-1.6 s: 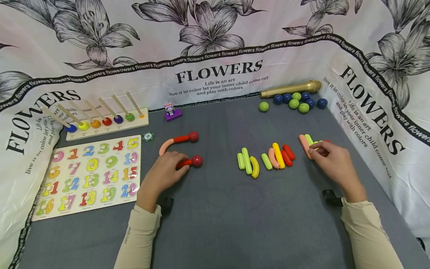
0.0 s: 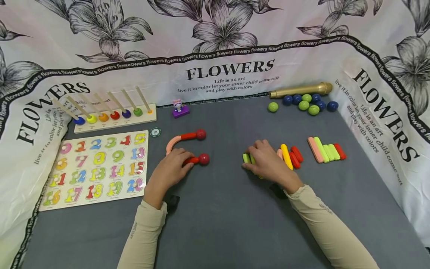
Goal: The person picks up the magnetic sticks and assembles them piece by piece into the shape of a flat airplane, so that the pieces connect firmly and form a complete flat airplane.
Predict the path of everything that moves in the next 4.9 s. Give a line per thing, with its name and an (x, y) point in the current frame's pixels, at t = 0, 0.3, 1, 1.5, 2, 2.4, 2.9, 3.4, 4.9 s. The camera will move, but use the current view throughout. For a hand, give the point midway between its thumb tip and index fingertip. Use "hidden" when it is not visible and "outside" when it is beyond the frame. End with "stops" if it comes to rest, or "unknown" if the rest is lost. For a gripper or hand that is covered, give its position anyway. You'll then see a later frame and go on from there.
short red magnetic stick: (297, 154) (297, 154) (297, 153) (296, 152) (276, 147) (224, 165) (205, 170) (206, 170) (206, 174)
short red magnetic stick: (294, 161) (294, 161) (294, 161) (294, 161) (294, 161) (294, 161) (294, 161) (294, 161) (284, 142)
left hand: (198, 161) (198, 161) (199, 161) (190, 135) (200, 152) (202, 160) (201, 160) (201, 160) (196, 136)
right hand: (248, 160) (244, 163) (273, 149) (300, 154) (278, 151) (229, 170) (211, 176) (211, 176) (287, 141)

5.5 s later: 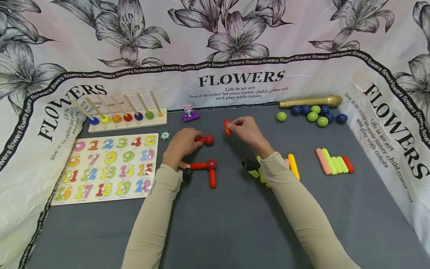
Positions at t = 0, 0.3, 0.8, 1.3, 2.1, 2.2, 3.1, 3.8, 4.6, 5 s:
short red magnetic stick: (227, 127) (212, 126) (208, 128) stops
green magnetic ball: (282, 117) (282, 117) (282, 117) (282, 117) (282, 117) (282, 117) (280, 117) (227, 116) (210, 119) (210, 120)
left hand: (206, 141) (206, 141) (206, 141) (206, 141) (207, 142) (207, 141) (211, 131) stops
right hand: (232, 127) (218, 125) (213, 127) (213, 128) (247, 130) (254, 129) (284, 116) (232, 116) (217, 116) (241, 121)

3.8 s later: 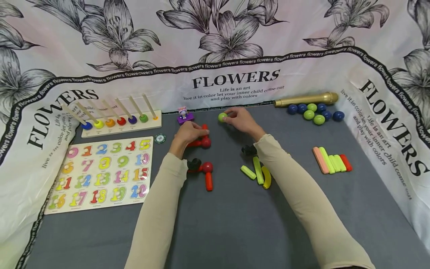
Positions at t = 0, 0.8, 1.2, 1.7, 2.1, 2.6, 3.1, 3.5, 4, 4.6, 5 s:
green magnetic ball: (222, 117) (205, 121) stops
curved yellow magnetic stick: (267, 177) (267, 177) (267, 177) (267, 177) (266, 177) (266, 163) (236, 125) (218, 116) (212, 117) (217, 118) (218, 119)
left hand: (208, 132) (210, 132) (209, 133) (209, 133) (209, 132) (209, 132) (209, 132) (209, 133) (208, 132) (209, 133) (210, 123)
right hand: (227, 116) (212, 117) (236, 122) (266, 157) (269, 172) (267, 157) (238, 125) (221, 117) (215, 116) (223, 120) (225, 120)

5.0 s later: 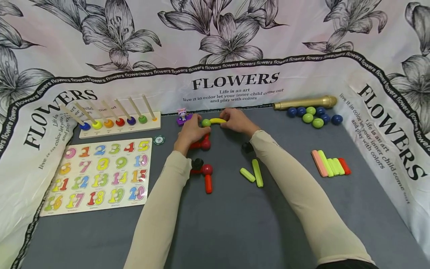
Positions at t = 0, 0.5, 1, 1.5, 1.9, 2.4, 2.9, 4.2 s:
dark blue magnetic ball: (292, 112) (292, 112) (271, 117) (251, 122) (233, 126) (231, 125) (232, 124) (231, 121)
left hand: (209, 124) (214, 122) (214, 121) (213, 121) (216, 121) (220, 120) (216, 120) (211, 136)
right hand: (224, 122) (268, 104) (291, 114) (253, 120) (236, 124) (235, 124) (234, 122) (261, 159)

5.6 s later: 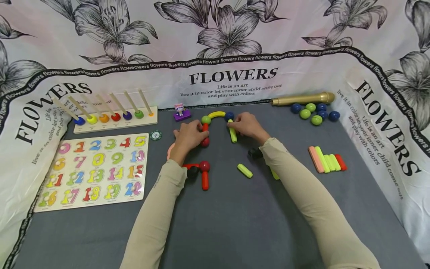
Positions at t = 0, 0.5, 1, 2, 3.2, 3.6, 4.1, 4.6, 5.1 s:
short light-green magnetic stick: (245, 171) (245, 171) (245, 171) (245, 171) (245, 171) (245, 171) (243, 168) (222, 144) (218, 142)
dark blue magnetic ball: (296, 108) (296, 108) (297, 106) (275, 122) (237, 143) (236, 144) (237, 144) hidden hidden
left hand: (209, 132) (209, 132) (209, 132) (214, 124) (235, 131) (212, 130) (211, 139) stops
right hand: (235, 128) (248, 120) (296, 107) (276, 122) (240, 145) (244, 146) (248, 173) (227, 148) (222, 143)

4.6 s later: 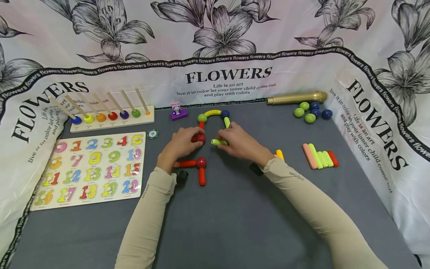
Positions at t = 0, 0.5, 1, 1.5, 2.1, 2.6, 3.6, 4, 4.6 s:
left hand: (207, 138) (207, 139) (208, 140) (208, 140) (206, 137) (197, 157) (207, 175) stops
right hand: (223, 146) (218, 141) (217, 141) (227, 138) (235, 137) (270, 138) (314, 114) (319, 115) (318, 118)

